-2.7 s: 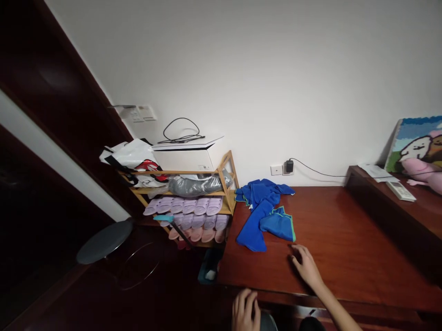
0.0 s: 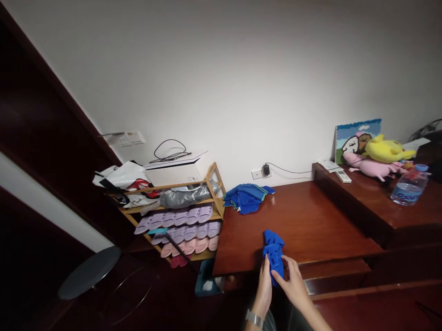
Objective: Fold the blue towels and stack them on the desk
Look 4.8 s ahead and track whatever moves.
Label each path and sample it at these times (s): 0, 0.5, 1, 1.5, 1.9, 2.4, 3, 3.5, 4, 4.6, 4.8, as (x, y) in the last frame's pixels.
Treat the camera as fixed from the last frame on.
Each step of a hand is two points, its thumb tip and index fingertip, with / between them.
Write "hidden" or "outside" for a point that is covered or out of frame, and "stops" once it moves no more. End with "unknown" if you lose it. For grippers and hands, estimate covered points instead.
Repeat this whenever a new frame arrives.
large royal blue towel: (274, 255) (273, 261) (277, 274) (299, 279) (301, 282) (342, 288) (366, 306) (339, 276) (323, 258) (282, 240) (280, 236)
right hand: (275, 271)/(280, 257) (275, 275)/(275, 266) (324, 245)/(328, 249) (386, 250)/(397, 243) (404, 252)/(404, 245) (397, 220)/(400, 220) (405, 283)/(392, 266) unknown

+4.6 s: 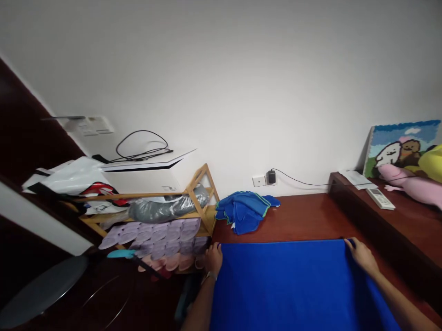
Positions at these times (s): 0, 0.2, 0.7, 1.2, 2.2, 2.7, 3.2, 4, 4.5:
large royal blue towel: (290, 283) (286, 274) (285, 271) (284, 275) (286, 278) stops
left hand: (218, 245)/(220, 246) (218, 240)/(217, 241) (217, 239)/(217, 241) (217, 243)/(218, 242) (224, 249)/(228, 239) (223, 248)/(226, 238) (222, 246)/(225, 235) (221, 251)/(222, 240) (225, 292)/(226, 273)
right hand: (345, 239)/(345, 242) (342, 237)/(344, 239) (345, 235)/(346, 238) (346, 230)/(346, 237) (265, 249)/(265, 238) (338, 242)/(339, 233) (335, 237)/(336, 228) (346, 240)/(348, 232) (234, 285)/(236, 263)

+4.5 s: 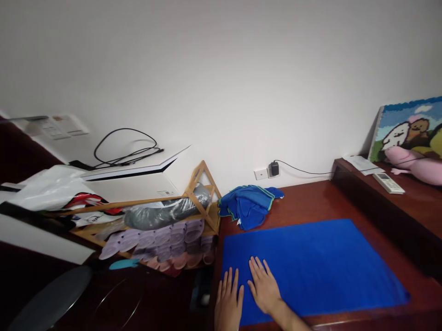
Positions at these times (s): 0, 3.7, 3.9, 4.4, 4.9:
large royal blue towel: (300, 267) (257, 279) (257, 290) (249, 296) outside
right hand: (248, 281)/(247, 259) (227, 246)/(221, 245) (230, 240)/(229, 241) (297, 242)/(294, 231) outside/(400, 242)

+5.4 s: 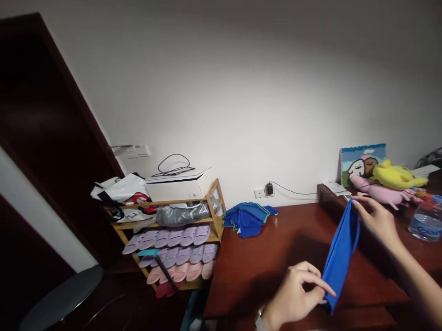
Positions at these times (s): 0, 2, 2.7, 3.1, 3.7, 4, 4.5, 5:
large royal blue towel: (340, 255) (273, 267) stops
left hand: (324, 288)/(335, 291) (249, 278)/(253, 272) (253, 248)/(250, 239) (249, 249)/(246, 240) (256, 247)/(255, 238) (296, 247)/(292, 237) (250, 249)/(247, 240) (250, 248)/(247, 239)
right hand: (350, 201)/(349, 198) (289, 245)/(290, 237) (291, 248)/(292, 239) (291, 247)/(292, 238) (292, 249)/(292, 240) (295, 251)/(292, 241) (293, 249)/(293, 240) (296, 261)/(297, 251)

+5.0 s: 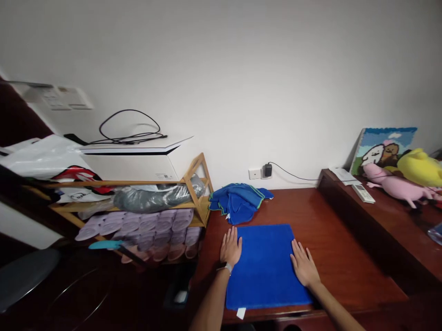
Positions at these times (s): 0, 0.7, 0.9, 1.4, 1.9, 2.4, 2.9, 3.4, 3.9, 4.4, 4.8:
left hand: (239, 238)/(236, 227) (274, 260)/(269, 245) (241, 264)/(237, 249) (240, 263)/(236, 249) (297, 278)/(294, 259) (235, 279)/(233, 261) (237, 279)/(234, 260) (234, 281)/(232, 261) (279, 245)/(277, 231) (235, 238)/(233, 227) (237, 238)/(233, 227)
right hand: (291, 255)/(292, 242) (292, 256)/(291, 242) (291, 255)/(291, 242) (295, 275)/(296, 259) (297, 278)/(296, 260) (296, 277)/(297, 260) (293, 253)/(292, 241) (285, 236)/(285, 226) (285, 237)/(285, 226) (285, 237)/(285, 227) (286, 244)/(287, 233)

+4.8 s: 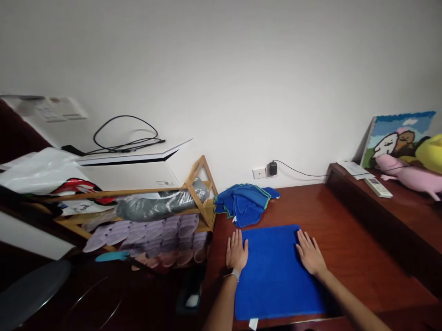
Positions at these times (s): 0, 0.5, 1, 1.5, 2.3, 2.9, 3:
left hand: (245, 240)/(241, 229) (254, 239)/(252, 227) (266, 258)/(261, 242) (252, 259)/(245, 244) (269, 289)/(265, 268) (221, 280)/(219, 264) (222, 275)/(219, 260)
right hand: (297, 245)/(298, 232) (299, 251)/(299, 238) (299, 253)/(299, 239) (305, 265)/(306, 249) (308, 275)/(306, 257) stops

